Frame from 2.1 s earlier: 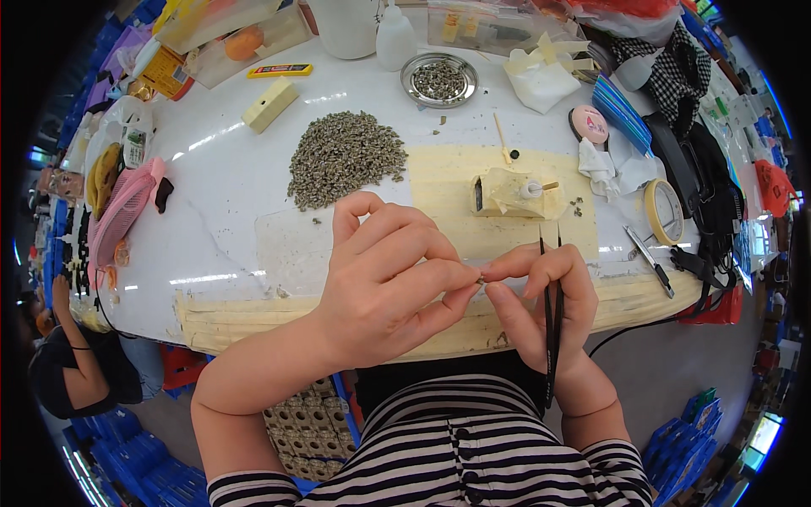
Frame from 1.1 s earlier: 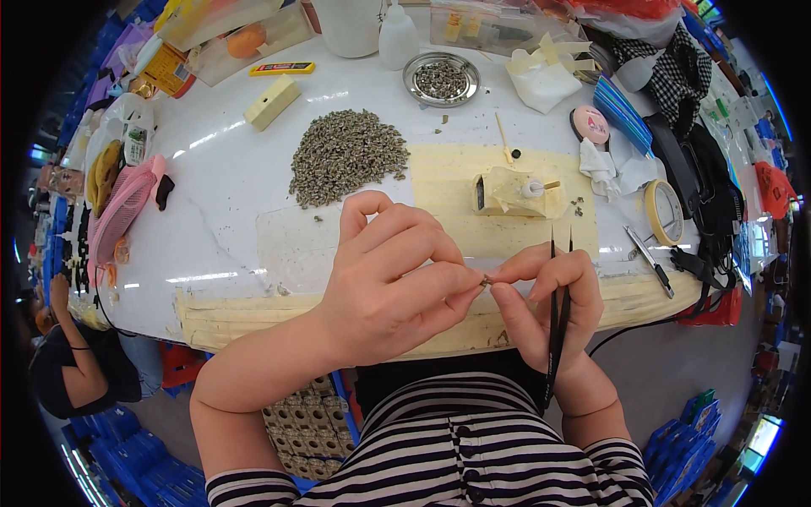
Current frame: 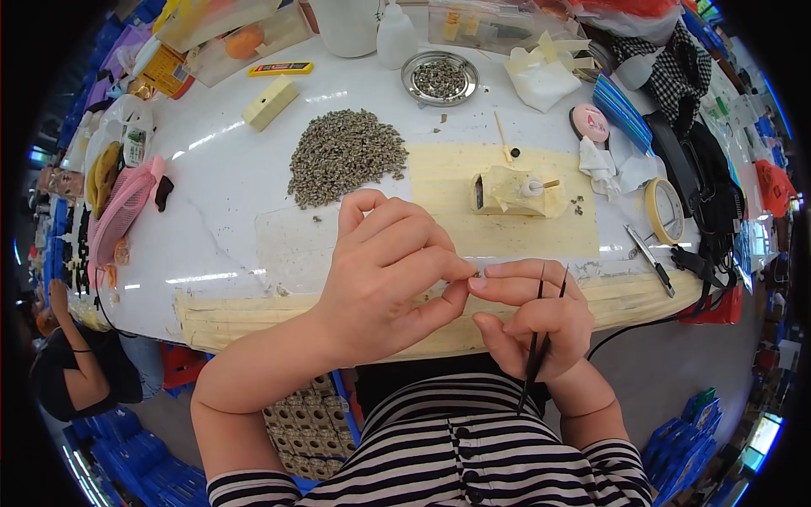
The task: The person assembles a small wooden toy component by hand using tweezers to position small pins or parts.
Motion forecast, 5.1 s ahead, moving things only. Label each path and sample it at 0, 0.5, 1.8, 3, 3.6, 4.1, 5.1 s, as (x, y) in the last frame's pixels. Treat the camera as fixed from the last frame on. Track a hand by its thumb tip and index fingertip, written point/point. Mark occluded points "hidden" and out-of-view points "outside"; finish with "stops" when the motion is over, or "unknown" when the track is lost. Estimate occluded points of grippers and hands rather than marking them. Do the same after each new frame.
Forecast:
black tweezers: (539, 345) (546, 340) (557, 330) (552, 329) (552, 334) (535, 345) (559, 314)
right hand: (473, 310)/(510, 320) (484, 302)/(517, 315) (488, 301)/(529, 301) (489, 291)/(523, 301) (488, 297)/(526, 309) (478, 306)/(510, 321) (494, 290)/(530, 284)

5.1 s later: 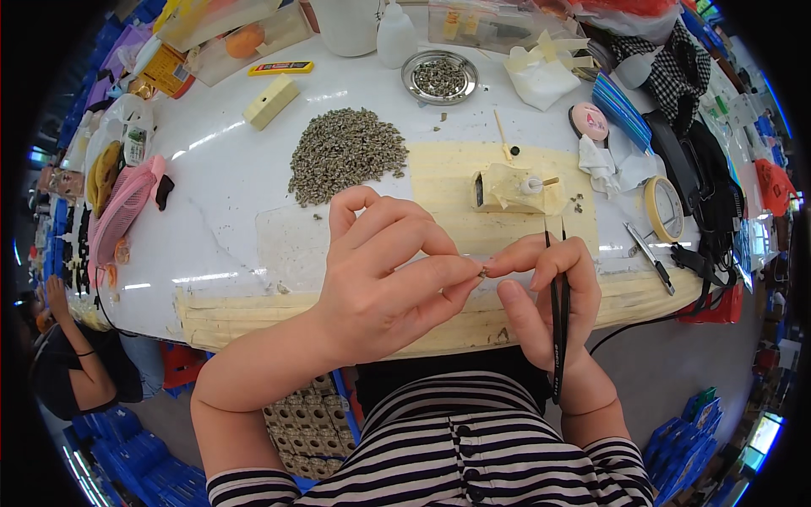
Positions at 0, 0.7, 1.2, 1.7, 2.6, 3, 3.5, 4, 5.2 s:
black tweezers: (559, 311) (550, 329) (553, 326) (546, 333) (544, 336) (545, 331) (546, 324) (531, 339) (534, 327)
right hand: (493, 287)/(530, 281) (485, 292)/(521, 299) (486, 289)/(523, 294) (483, 297)/(515, 307) (479, 301)/(515, 313) (481, 292)/(516, 301) (481, 287)/(516, 294) (472, 299)/(505, 312) (473, 286)/(508, 293)

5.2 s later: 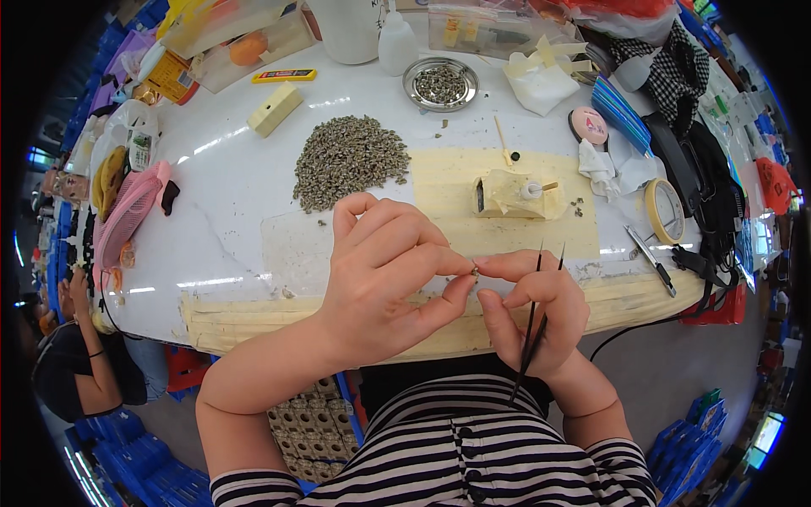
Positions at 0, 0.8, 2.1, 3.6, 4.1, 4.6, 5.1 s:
black tweezers: (535, 330) (528, 341) (546, 319) (553, 313) (557, 311) (550, 328) (549, 328)
tiny metal part: (474, 270) (467, 270) (481, 277) (489, 286) (491, 289) (486, 275) (483, 282)
left hand: (450, 276)/(455, 269) (446, 276)/(454, 269) (451, 282)/(465, 274) (464, 296)/(480, 275) (468, 298)/(479, 279) (465, 285)/(470, 271) (469, 296)/(469, 278)
right hand: (475, 290)/(509, 297) (469, 305)/(504, 313) (482, 287)/(514, 286) (490, 282)/(521, 281) (494, 285)/(526, 280) (486, 286)/(525, 297) (484, 289)/(522, 301)

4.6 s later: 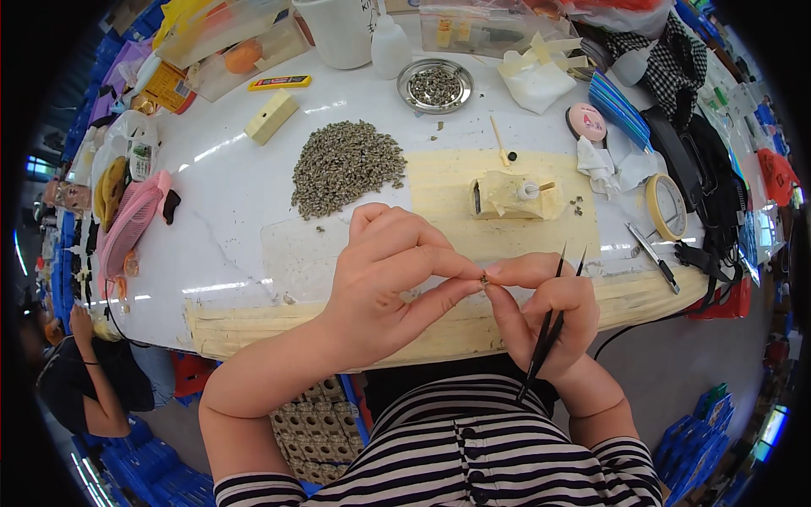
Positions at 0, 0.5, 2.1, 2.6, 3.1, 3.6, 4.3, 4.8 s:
black tweezers: (550, 330) (548, 330) (541, 341) (546, 325) (541, 343) (540, 324) (534, 339) (544, 327)
tiny metal part: (484, 278) (481, 284) (479, 282) (478, 273) (472, 272) (477, 273) (468, 273) (475, 273)
left hand: (463, 288)/(468, 274) (468, 299)/(467, 281) (458, 295)/(464, 283) (454, 280)/(465, 266) stops
right hand: (484, 289)/(523, 299) (483, 292)/(520, 304) (483, 294)/(515, 311) (487, 289)/(514, 295) (486, 296)/(515, 315) (486, 289)/(509, 293) (481, 299)/(509, 311) (489, 289)/(514, 297)

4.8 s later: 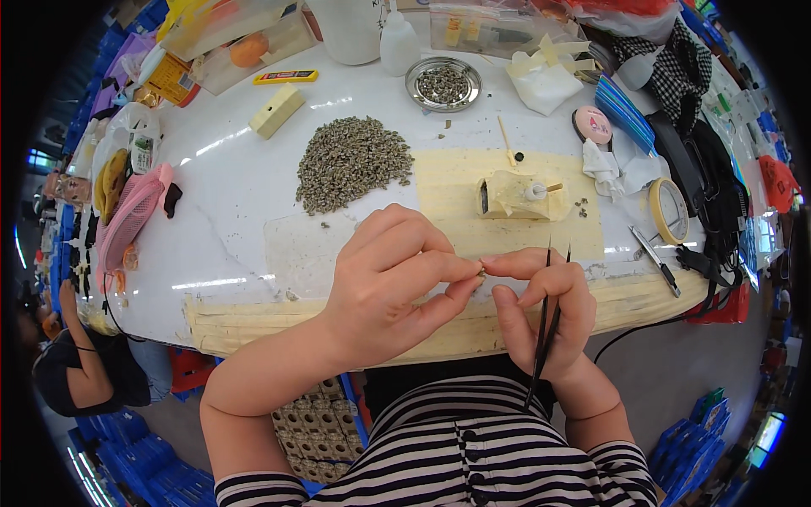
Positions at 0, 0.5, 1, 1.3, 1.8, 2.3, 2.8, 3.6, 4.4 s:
black tweezers: (549, 327) (545, 329) (552, 332) (550, 330) (547, 328) (550, 330) (551, 324) (546, 316) (535, 304)
tiny metal part: (482, 273) (478, 267) (480, 267) (480, 266) (479, 266) (463, 270) (412, 178) (402, 156) hidden
left hand: (456, 275)/(469, 267) (455, 275)/(467, 263) (454, 273)/(466, 265) (453, 273)/(465, 264) (452, 272)/(466, 262) (446, 277)/(451, 267) (400, 183)/(393, 176) (389, 163)/(389, 155) (412, 155)/(420, 153)
right hand: (494, 288)/(520, 296) (491, 289)/(517, 302) (493, 293)/(522, 303) (492, 292)/(520, 300) (492, 290)/(518, 301) (496, 286)/(520, 296) (500, 275)/(524, 285) (488, 278)/(522, 275) (478, 269)/(508, 266)

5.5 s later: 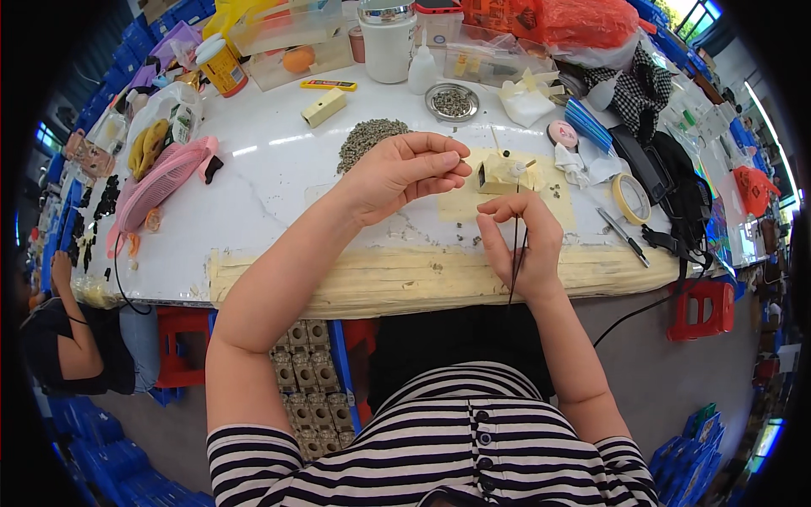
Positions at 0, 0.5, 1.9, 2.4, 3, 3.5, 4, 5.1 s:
black tweezers: (518, 248) (516, 252) (539, 241) (540, 245) (549, 239) (529, 249) stops
tiny metal part: hidden hidden (473, 206) (485, 221) (489, 199) (483, 216) (483, 216) (476, 207)
left hand: (450, 154)/(463, 152) (463, 193)/(471, 167) (462, 219)/(470, 203) (469, 234)/(484, 211) (475, 212)/(484, 194) (473, 225)/(472, 218) (473, 230)/(474, 220) (465, 220)/(469, 204)
right hand: (479, 217)/(497, 214) (476, 217)/(497, 218) (489, 215)/(515, 216) (488, 229)/(509, 224) (499, 215)/(523, 215) (484, 227)/(507, 223) stops

